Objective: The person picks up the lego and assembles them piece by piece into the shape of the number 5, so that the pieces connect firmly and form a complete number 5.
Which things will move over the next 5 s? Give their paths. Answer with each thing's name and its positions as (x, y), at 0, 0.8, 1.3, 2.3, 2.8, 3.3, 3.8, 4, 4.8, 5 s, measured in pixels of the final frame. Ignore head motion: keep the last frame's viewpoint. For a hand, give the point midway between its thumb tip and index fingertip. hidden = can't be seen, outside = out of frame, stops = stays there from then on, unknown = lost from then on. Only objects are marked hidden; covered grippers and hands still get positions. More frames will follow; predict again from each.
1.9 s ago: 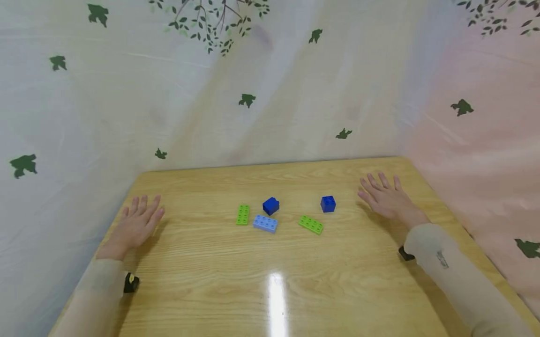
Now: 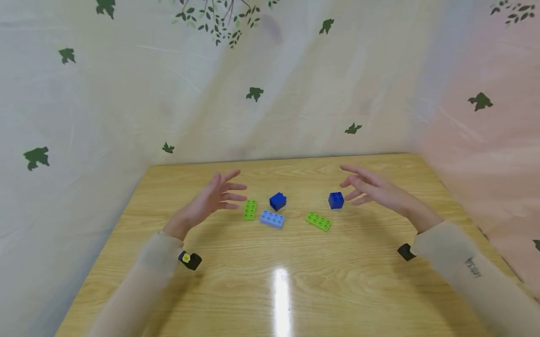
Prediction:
lime green flat lego plate: (318, 221) (318, 221) (317, 222) (300, 229) stops
left hand: (233, 172) (286, 222) (287, 221) (295, 224) stops
right hand: (346, 174) (326, 214) (320, 224) (305, 227) (304, 227) (310, 221) (334, 195) (343, 187) (338, 197) (336, 198)

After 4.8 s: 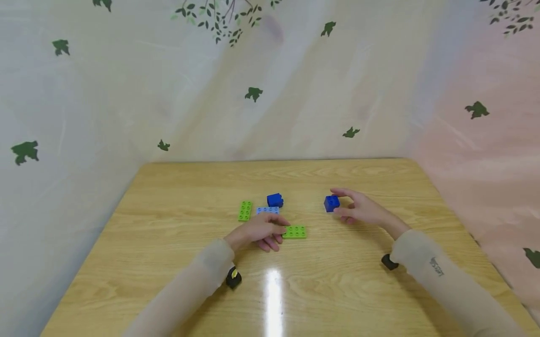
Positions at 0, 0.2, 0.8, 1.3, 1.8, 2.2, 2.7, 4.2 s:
dark blue square lego brick: (332, 203) (331, 204) (331, 206) (324, 207) (310, 216) (303, 224) stops
right hand: (334, 200) (333, 201) (331, 204) (325, 205) (310, 215) (303, 223) (302, 226) (299, 226)

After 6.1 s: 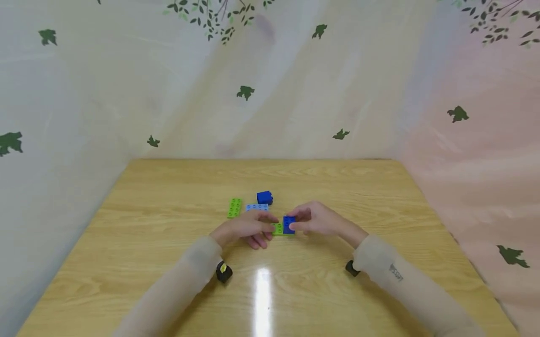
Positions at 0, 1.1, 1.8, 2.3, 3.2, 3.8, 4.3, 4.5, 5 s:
light blue long lego brick: (257, 208) (257, 208) (259, 210) (260, 211) (268, 204) (282, 211) (284, 216) stops
left hand: (278, 225) (269, 190) (262, 208) (260, 207) (267, 201) (282, 209) (285, 214) stops
right hand: (289, 222) (291, 222) (291, 221) (291, 222) (291, 218) (294, 209) (295, 215) stops

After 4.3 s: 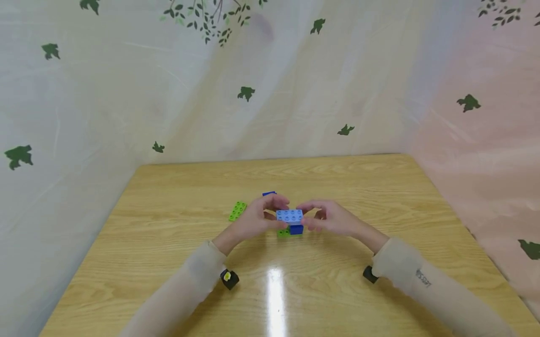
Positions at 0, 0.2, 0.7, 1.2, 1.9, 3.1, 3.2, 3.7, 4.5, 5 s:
left hand: (290, 214) (288, 216) (288, 217) (288, 216) (286, 219) (284, 219) (284, 219) (280, 218) (276, 195) (276, 197)

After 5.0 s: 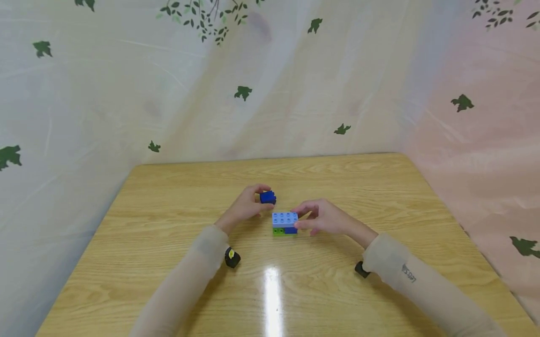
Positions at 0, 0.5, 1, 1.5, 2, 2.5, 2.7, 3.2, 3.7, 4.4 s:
dark blue square lego brick: (267, 198) (269, 197) (269, 198) (271, 197) (273, 200) (277, 210) stops
left hand: (274, 198) (271, 198) (271, 199) (272, 199) (273, 202) (278, 213) stops

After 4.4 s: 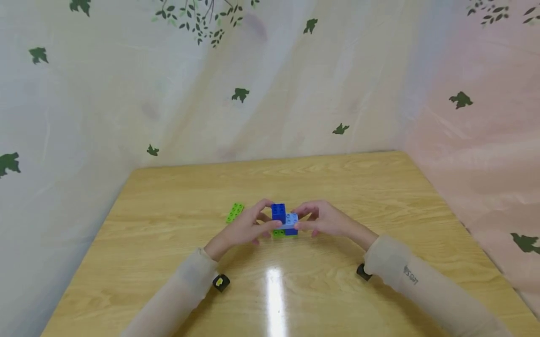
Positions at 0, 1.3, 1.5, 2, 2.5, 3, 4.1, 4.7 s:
lime green flat lego plate: (235, 213) (235, 213) (235, 213) (235, 213) (235, 213) (236, 213) (268, 196) (281, 205)
left hand: (281, 215) (280, 219) (280, 219) (255, 208) (238, 213) (239, 215) (266, 200) (279, 207)

